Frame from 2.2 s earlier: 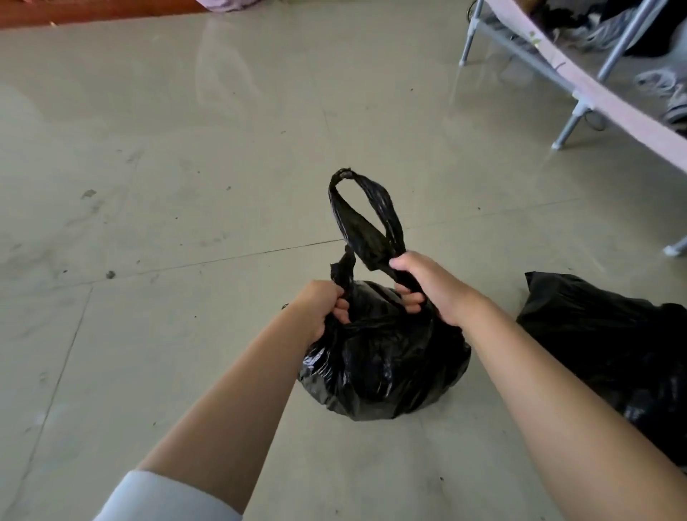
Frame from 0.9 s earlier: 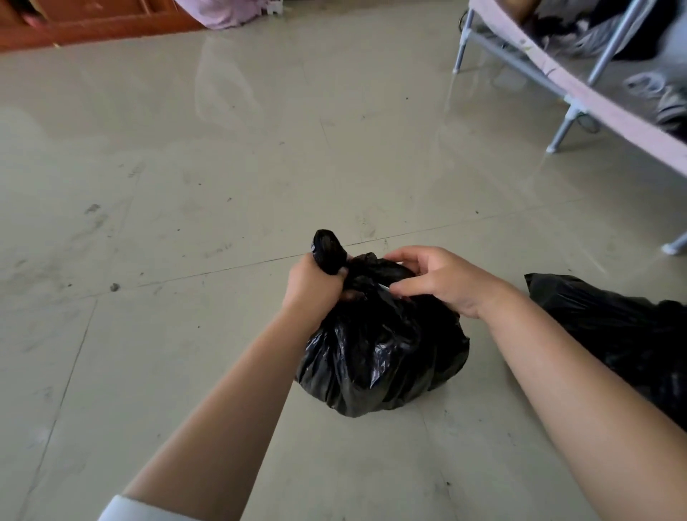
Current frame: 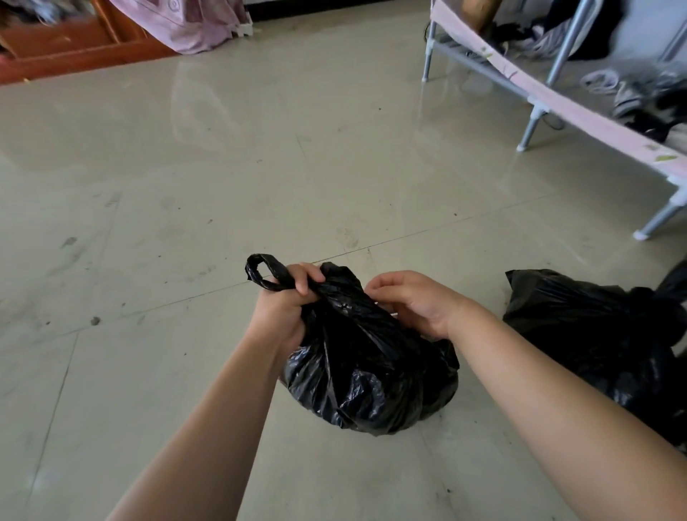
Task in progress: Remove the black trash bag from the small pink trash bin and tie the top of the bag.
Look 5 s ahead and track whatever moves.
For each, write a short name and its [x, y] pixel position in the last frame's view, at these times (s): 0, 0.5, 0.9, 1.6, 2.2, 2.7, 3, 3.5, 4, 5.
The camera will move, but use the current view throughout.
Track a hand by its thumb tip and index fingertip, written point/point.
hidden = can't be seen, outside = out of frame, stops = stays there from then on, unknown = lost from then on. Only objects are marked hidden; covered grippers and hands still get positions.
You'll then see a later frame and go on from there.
black trash bag: [370, 363] [373, 361] [366, 355] [372, 364] [382, 370] [376, 373] [355, 388] [352, 403] [359, 418] [390, 376]
left hand: [317, 304]/[306, 298] [320, 288]/[322, 289] [279, 253]/[296, 265] [267, 300]/[264, 335] [265, 303]/[272, 308] [319, 269]/[342, 286] [343, 290]/[342, 305] [391, 347]/[349, 352] [375, 334]/[360, 351] [360, 355]/[345, 355]
right hand: [360, 299]/[362, 298] [384, 237]/[386, 241] [402, 272]/[407, 273] [408, 313]/[444, 325] [427, 325]/[446, 334] [440, 315]/[415, 311] [425, 326]/[418, 331] [434, 293]/[407, 304] [393, 351]/[413, 359] [398, 338]/[410, 353]

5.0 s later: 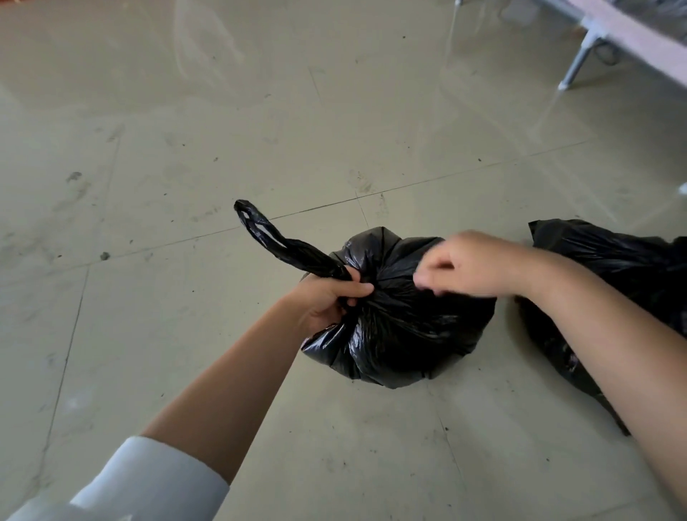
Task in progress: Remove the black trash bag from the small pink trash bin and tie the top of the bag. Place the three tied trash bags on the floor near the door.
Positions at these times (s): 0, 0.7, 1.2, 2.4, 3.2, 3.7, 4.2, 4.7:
black trash bag: [397, 317] [384, 355] [393, 353] [384, 356] [415, 363] [571, 366] [577, 359] [571, 322]
black trash bag: [612, 285] [612, 285] [612, 285] [612, 285] [612, 285] [612, 285] [612, 285] outside
left hand: [368, 296]/[351, 294] [351, 270]/[353, 264] [354, 280]/[358, 269] [316, 267]/[321, 285] [500, 165]/[491, 164] outside outside outside
right hand: [409, 278]/[421, 295] [392, 290]/[403, 300] [395, 295]/[394, 306] [397, 294]/[386, 291] [596, 207]/[574, 208] outside outside outside

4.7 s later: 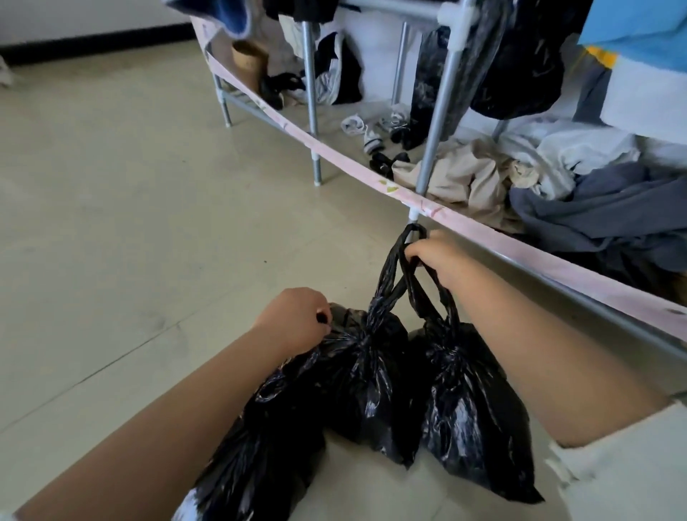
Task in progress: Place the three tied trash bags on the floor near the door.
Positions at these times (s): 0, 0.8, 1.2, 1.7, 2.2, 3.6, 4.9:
black trash bag: [258, 457] hidden hidden hidden outside outside outside
black trash bag: [367, 385] [153, 152] outside outside outside outside outside
black trash bag: [474, 414] [397, 290] outside outside outside outside [284, 3]
right hand: [404, 258]/[413, 250] outside unknown

